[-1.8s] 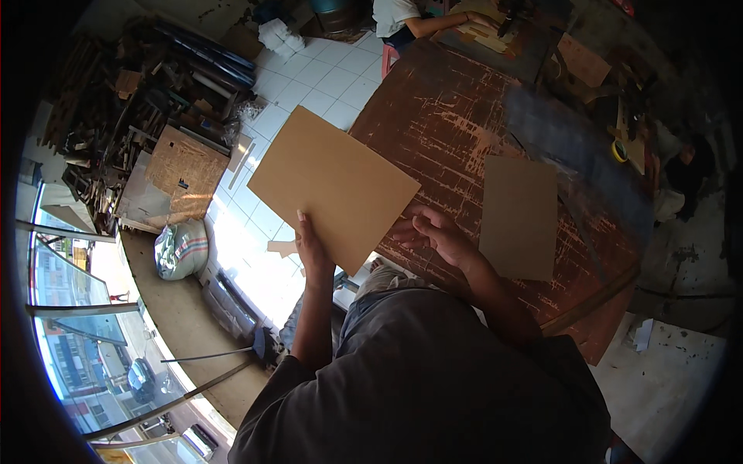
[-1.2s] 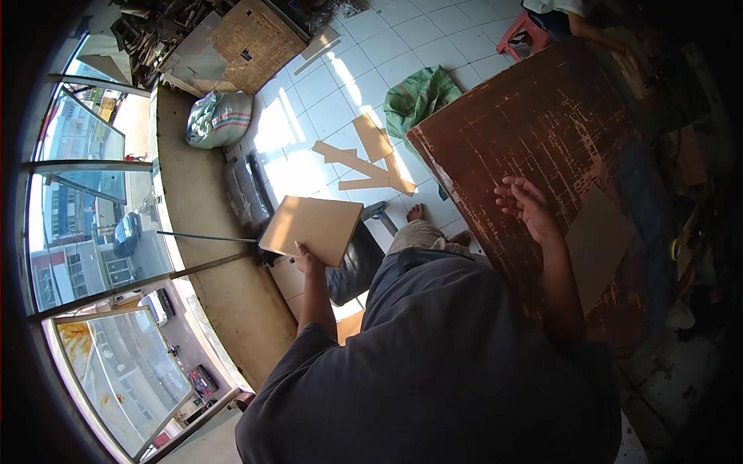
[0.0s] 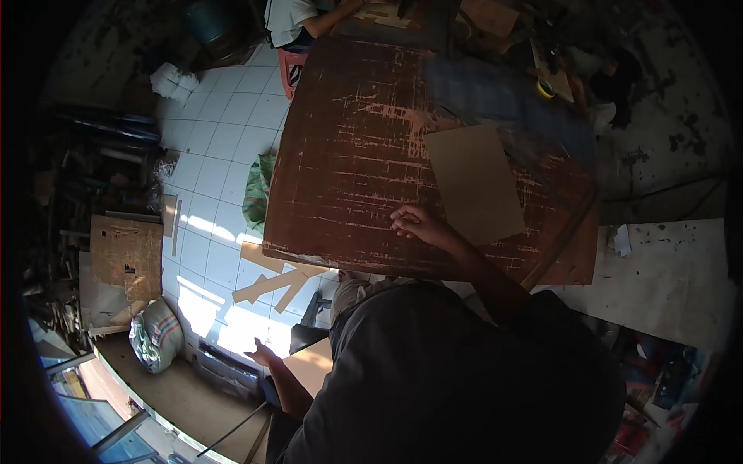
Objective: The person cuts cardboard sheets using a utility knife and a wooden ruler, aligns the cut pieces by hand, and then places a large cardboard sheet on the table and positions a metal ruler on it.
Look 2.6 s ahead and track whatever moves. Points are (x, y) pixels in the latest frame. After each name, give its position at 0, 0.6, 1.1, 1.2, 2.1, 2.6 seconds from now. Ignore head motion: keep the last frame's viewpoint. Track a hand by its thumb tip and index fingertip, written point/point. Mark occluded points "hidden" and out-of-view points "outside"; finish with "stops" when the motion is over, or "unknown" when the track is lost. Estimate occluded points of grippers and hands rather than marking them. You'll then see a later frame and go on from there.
small brown cardboard piece: (475, 184) (471, 185) (576, 213) (566, 221) stops
long metal ruler: (511, 152) (511, 152) (511, 152) (511, 152) (506, 142) (499, 113)
left hand: (253, 337)/(244, 349) (275, 211)/(254, 197) (343, 218)/(330, 197) (351, 218)/(339, 195) unknown
right hand: (398, 221)/(394, 218) (514, 203)/(515, 206) (585, 256)/(572, 257) (581, 261)/(572, 263) (518, 172)/(519, 160) (501, 139)/(500, 123)

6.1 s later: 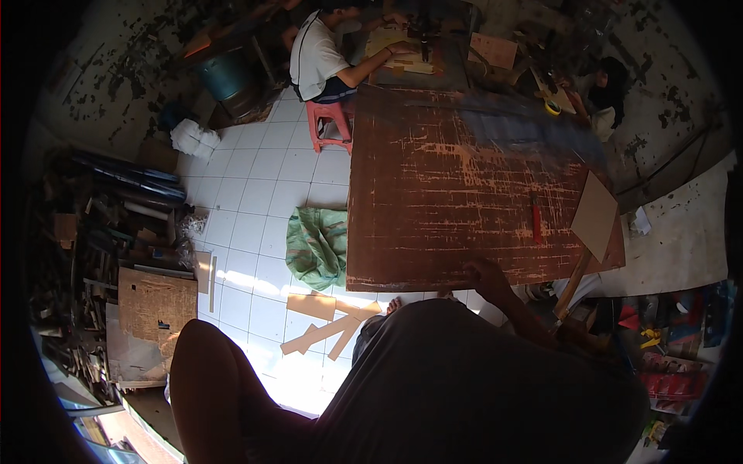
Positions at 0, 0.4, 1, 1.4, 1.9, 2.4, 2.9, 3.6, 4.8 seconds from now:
large brown cardboard sheet: hidden hidden hidden hidden hidden (498, 389) (478, 394) (496, 377) hidden
right hand: (469, 271)/(467, 267) (466, 272)/(463, 266) (468, 277)/(466, 272) (468, 286)/(467, 279) (475, 325)/(472, 323) (499, 363)/(497, 361) (497, 412)/(504, 413) (506, 393)/(513, 393) (497, 368)/(500, 365)

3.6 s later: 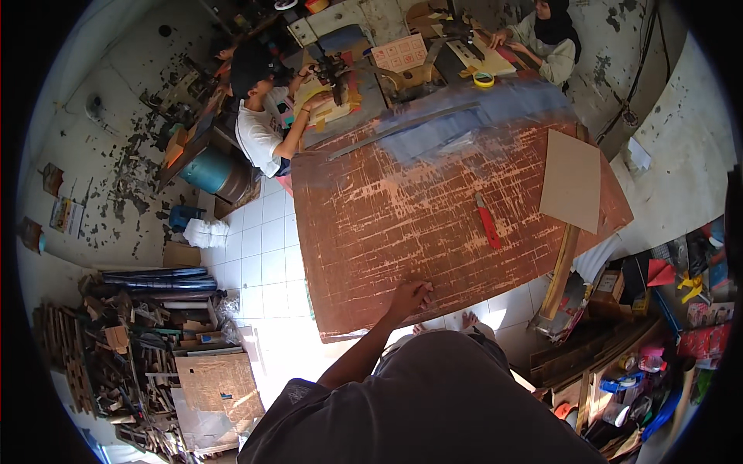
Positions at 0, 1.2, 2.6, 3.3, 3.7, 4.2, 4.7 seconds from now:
large brown cardboard sheet: (521, 380) hidden (501, 351) (506, 333) (503, 331) (501, 331) (507, 328)
right hand: (535, 395)/(544, 392) (518, 373)/(522, 368) (518, 363)/(521, 366) (511, 380)/(514, 382) (510, 362)/(514, 364) (512, 366)/(514, 368) (519, 361)/(522, 364)

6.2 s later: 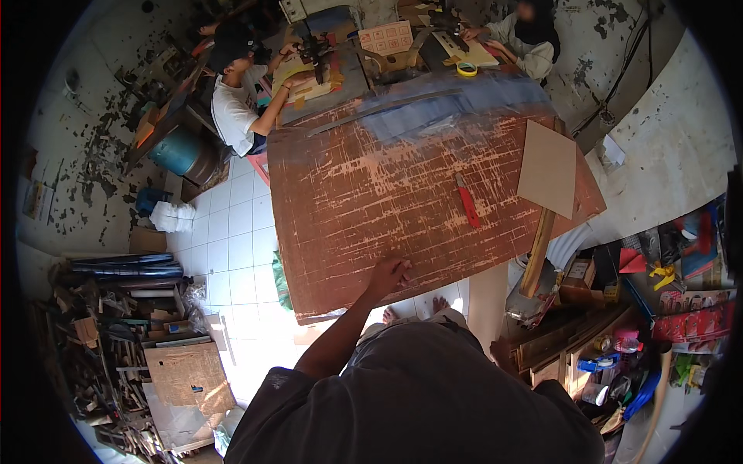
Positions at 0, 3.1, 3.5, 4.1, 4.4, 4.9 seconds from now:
large brown cardboard sheet: (488, 307) (603, 276) (471, 198) (328, 219) (323, 247) (322, 254)
left hand: (406, 262)/(410, 267) (442, 262)/(464, 270) (324, 195)/(342, 190) (217, 236)/(216, 237) (217, 251)/(214, 250) (232, 254)/(229, 251)

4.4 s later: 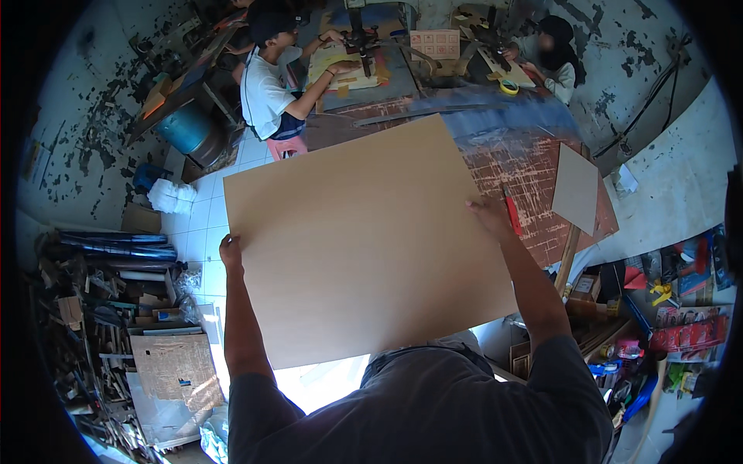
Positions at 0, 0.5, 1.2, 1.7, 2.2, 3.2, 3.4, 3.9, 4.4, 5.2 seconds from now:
large brown cardboard sheet: (362, 244) (356, 251) (349, 252) (362, 249) (373, 242) (367, 244) stops
red utility knife: (512, 211) (512, 211) (512, 211) (512, 211) (508, 208) (507, 207) (511, 204) (522, 195) stops
left hand: (232, 238)/(227, 236) (247, 243)/(242, 239) (431, 284)/(417, 259) (443, 286)/(423, 266) (470, 281)/(452, 260) unknown
right hand: (462, 201)/(462, 197) (457, 213)/(459, 214) (446, 218)/(461, 218) (473, 232)/(474, 230) (499, 221)/(508, 210) (502, 221)/(509, 211) (507, 218)/(512, 208) (516, 209)/(523, 202) stops

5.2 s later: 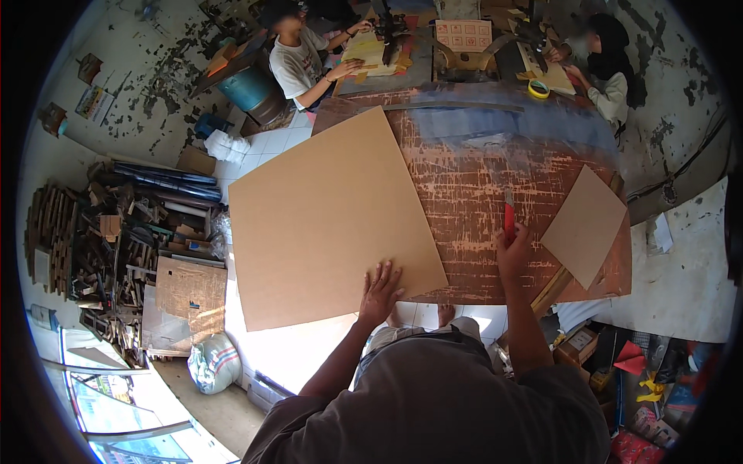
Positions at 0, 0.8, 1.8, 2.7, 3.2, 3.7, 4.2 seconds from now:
left hand: (402, 292)/(399, 269) (303, 298)/(285, 294) (247, 325)/(256, 325) (246, 319)/(256, 321) (251, 252)/(243, 248) (369, 236)/(352, 208) (372, 238)/(356, 209)
right hand: (504, 231)/(518, 225) (516, 236)/(529, 230) (438, 230)/(447, 230) (418, 236)/(426, 220) (408, 246)/(418, 226) stops

